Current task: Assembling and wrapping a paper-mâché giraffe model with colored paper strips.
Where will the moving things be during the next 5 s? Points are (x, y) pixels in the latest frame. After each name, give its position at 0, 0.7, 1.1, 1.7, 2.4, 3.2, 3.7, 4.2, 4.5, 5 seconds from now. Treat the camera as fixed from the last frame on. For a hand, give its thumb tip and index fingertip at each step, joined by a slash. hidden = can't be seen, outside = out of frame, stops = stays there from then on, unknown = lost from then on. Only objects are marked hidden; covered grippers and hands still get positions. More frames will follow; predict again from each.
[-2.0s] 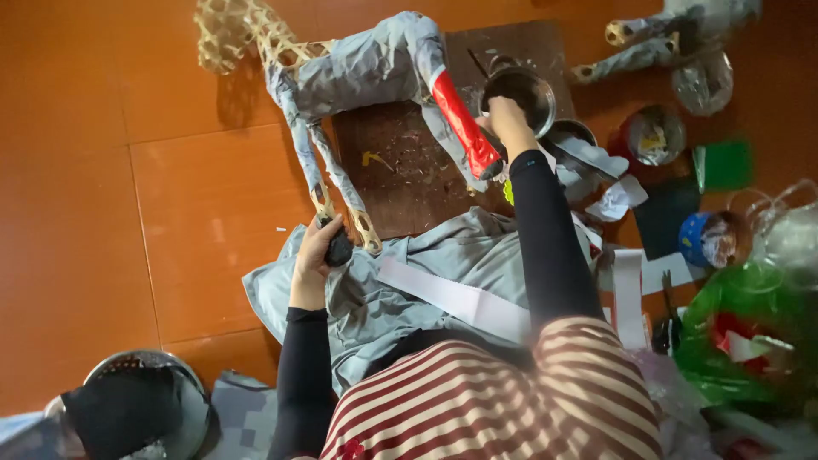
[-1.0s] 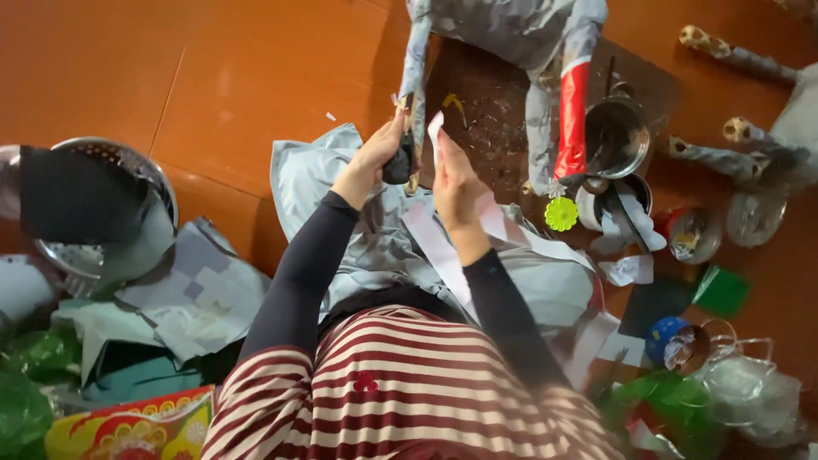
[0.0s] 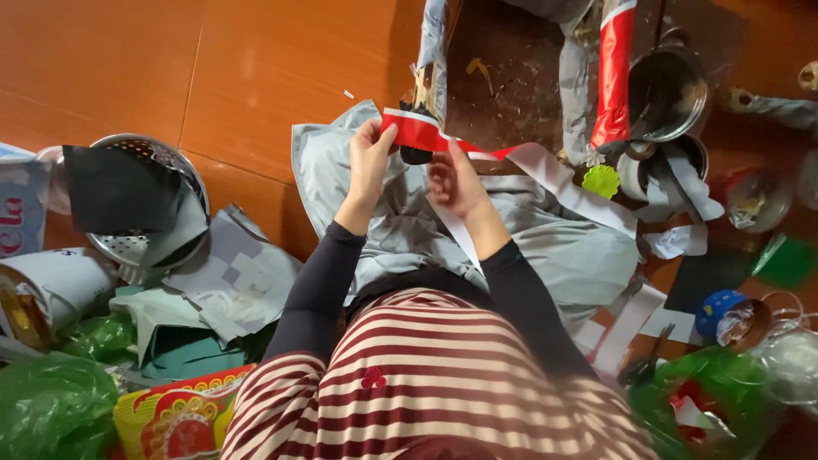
paper-mâché giraffe model: (543, 10) (543, 10) (543, 10) (581, 24) (575, 14) (551, 10) (559, 5) outside outside outside
red paper strip with white back: (518, 153) (516, 153) (515, 153) (511, 142) (493, 166) (390, 25) (470, 87) (476, 109) (486, 108) (417, 78)
left hand: (393, 124)/(396, 128) (400, 133)/(392, 121) (407, 123)/(405, 116) (434, 141)/(419, 138) (433, 152)/(399, 102) (417, 44)/(408, 32) (437, 107)/(430, 102) (434, 128)/(419, 115) (438, 132)/(423, 115) (416, 113)/(360, 61)
right hand: (454, 144)/(423, 172) (439, 134)/(439, 131) (437, 134)/(434, 134) (455, 131)/(439, 142) (426, 110)/(420, 99) (414, 118)/(439, 83) (455, 108)/(447, 111) (451, 126)/(441, 143) (427, 92)/(420, 114) (417, 108)/(407, 109)

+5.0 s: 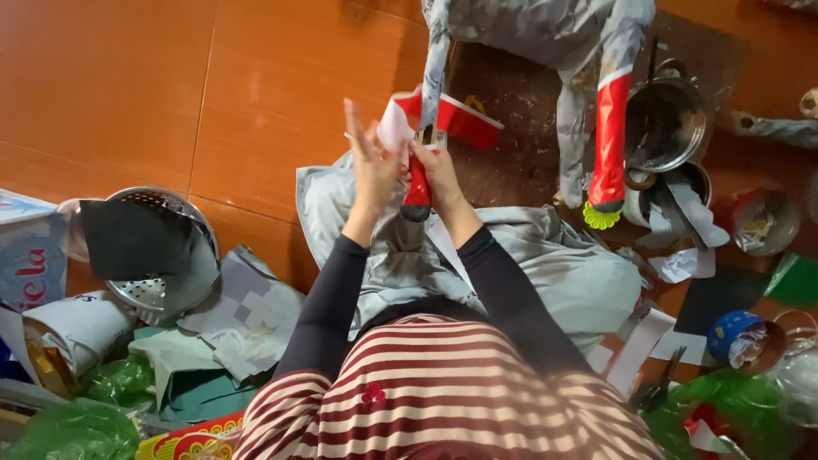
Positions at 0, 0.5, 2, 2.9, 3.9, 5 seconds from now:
red paper strip with white back: (409, 118) (407, 141) (405, 139) (428, 116) (419, 141) (434, 120)
left hand: (412, 148)/(358, 103) (417, 155)/(421, 148) (448, 175)/(414, 121) (432, 120)/(414, 87) (460, 167)/(420, 100) (445, 107)/(428, 96)
right hand: (413, 142)/(403, 143) (419, 142)/(415, 142) (424, 112)/(414, 112) (457, 113)/(450, 106) (436, 98)/(429, 100) (464, 91)/(452, 111)

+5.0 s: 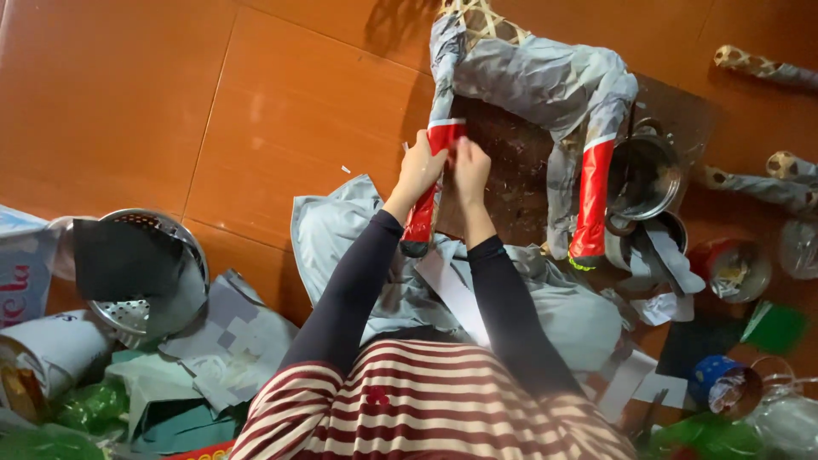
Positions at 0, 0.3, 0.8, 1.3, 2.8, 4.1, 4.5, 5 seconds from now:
paper-mâché giraffe model: (530, 83) (538, 88) (541, 88) (528, 88) (513, 95) (508, 86) (510, 80) (513, 88)
red paper strip with white back: (435, 160) (434, 178) (431, 182) (426, 187) (405, 175) (419, 167) (417, 175) (409, 197)
thin glue stick applicator: hidden hidden hidden hidden (595, 229) (440, 131) (576, 196) hidden
left hand: (445, 148)/(430, 138) (451, 173)/(427, 124) (456, 96)/(450, 54) (452, 130)/(437, 118) (429, 105)/(416, 120) (379, 82)/(422, 81) (432, 86)/(439, 76) (430, 134)/(446, 102)
right hand: (463, 136)/(450, 153) (435, 114)/(428, 121) (445, 122)/(462, 105) (459, 132)/(466, 129) (608, 252)/(620, 240) (456, 169)/(447, 150) (550, 226)/(558, 196) (615, 219)/(640, 197)

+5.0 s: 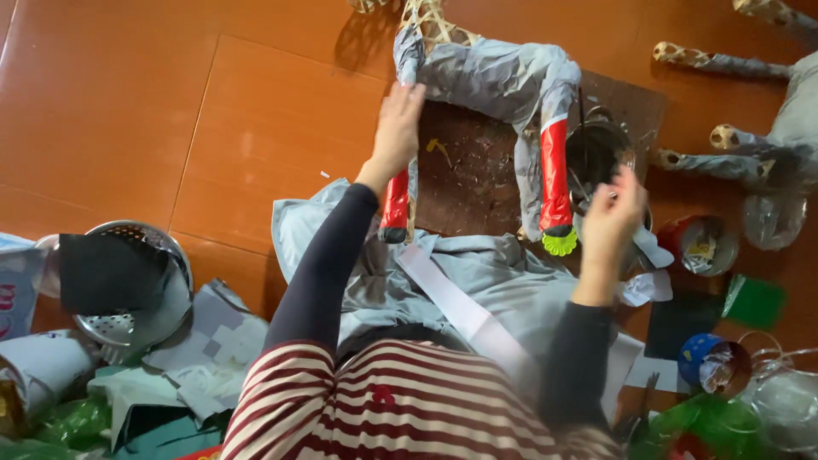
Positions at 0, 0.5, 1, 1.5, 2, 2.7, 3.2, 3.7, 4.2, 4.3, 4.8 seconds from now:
paper-mâché giraffe model: (486, 79) (536, 137) (490, 104) (427, 152) (399, 205) stops
red paper strip with white back: (396, 194) (445, 158) (497, 181) (472, 228) (472, 228) (472, 228) (472, 228) hidden hidden hidden hidden
black paper sheet: (680, 322) (680, 322) (680, 322) (680, 322) (680, 322) (603, 333) (468, 314) (462, 306) (462, 308) (459, 306) (444, 298)
left hand: (411, 129)/(423, 97) (373, 270)/(373, 255) (345, 238)/(385, 222) (413, 217)/(429, 218) (394, 278)/(396, 271) (462, 311)/(463, 302) (456, 308)/(460, 306) (446, 311)/(453, 303) (436, 304)/(446, 302) (431, 299)/(439, 305) (425, 289)/(439, 286)
right hand: (593, 192)/(614, 168) (431, 207)/(436, 191) (535, 295)/(512, 268) (622, 361)/(617, 365) (662, 361)/(660, 360) (586, 341)/(586, 339) outside (516, 307)/(517, 309) (508, 308)/(508, 307) (508, 305)/(510, 310) (622, 342)/(639, 330)

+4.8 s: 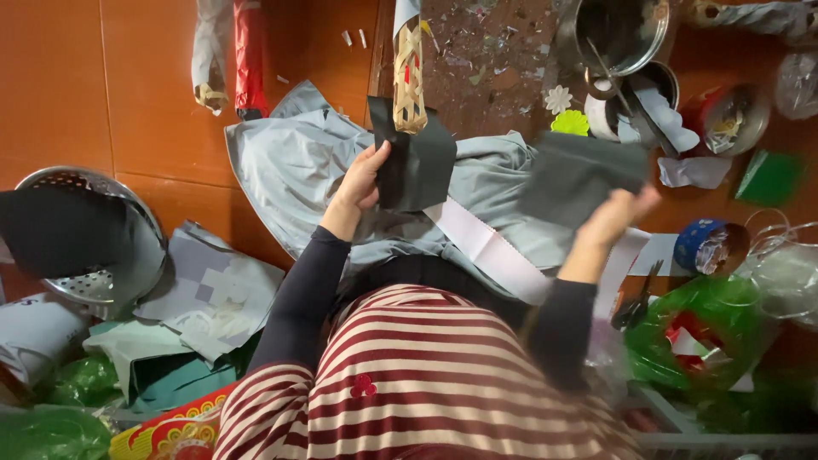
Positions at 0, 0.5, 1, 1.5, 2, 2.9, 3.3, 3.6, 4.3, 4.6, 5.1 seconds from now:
black paper sheet: (412, 156) (429, 164) (419, 163) (415, 148) (429, 160) (435, 165) (435, 164) (432, 168) (429, 153) (364, 158) (426, 176)
black paper sheet: (583, 179) (667, 198) stops
black paper sheet: hidden hidden hidden hidden hidden hidden hidden hidden hidden (504, 92) (501, 25)
left hand: (384, 144)/(402, 140) (398, 146)/(402, 133) (379, 151)/(388, 130) (377, 141)/(391, 138) (401, 162)/(407, 157) (394, 153)/(409, 156) (394, 151)/(408, 144) (381, 135)/(395, 138) (397, 159)/(409, 156) (365, 162)/(365, 161) (410, 159)/(415, 142)
right hand: (613, 186)/(635, 170) (651, 213)/(699, 213) (458, 152)/(451, 149) (462, 138)/(461, 143) (571, 410)/(496, 393) (471, 163)/(466, 161) (473, 157)/(472, 160) (473, 155)/(464, 151) (461, 150)/(466, 159) (528, 115)/(524, 128) (433, 158)/(420, 165)

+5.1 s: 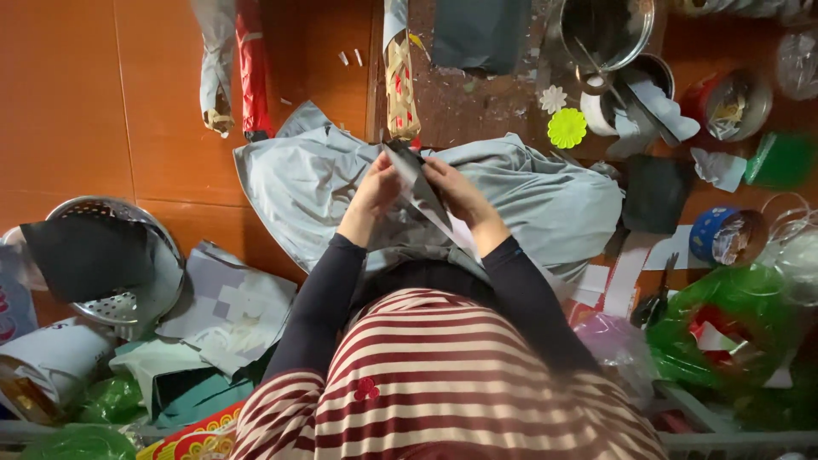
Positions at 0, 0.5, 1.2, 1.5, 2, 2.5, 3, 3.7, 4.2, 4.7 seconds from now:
black paper sheet: (417, 185) (420, 166) (393, 137) (381, 111) (379, 124) (387, 122) (396, 135) (407, 131) (396, 128) (391, 125)
left hand: (401, 170)/(405, 153) (403, 187)/(411, 184) (359, 129)/(389, 129) (342, 122)/(390, 128) (388, 132)/(392, 120) (394, 96)/(372, 86) (412, 91)/(376, 59) (415, 107)/(385, 68) (409, 98)/(392, 74) (409, 100)/(399, 81)
right hand: (421, 167)/(410, 175) (437, 148)/(445, 140) (452, 159)/(445, 126) (417, 118)/(417, 112) (413, 120)/(421, 118) (398, 111)/(408, 114) (406, 109)/(401, 109) (410, 145)/(411, 154) (412, 123)/(411, 104) (416, 128)/(412, 105)

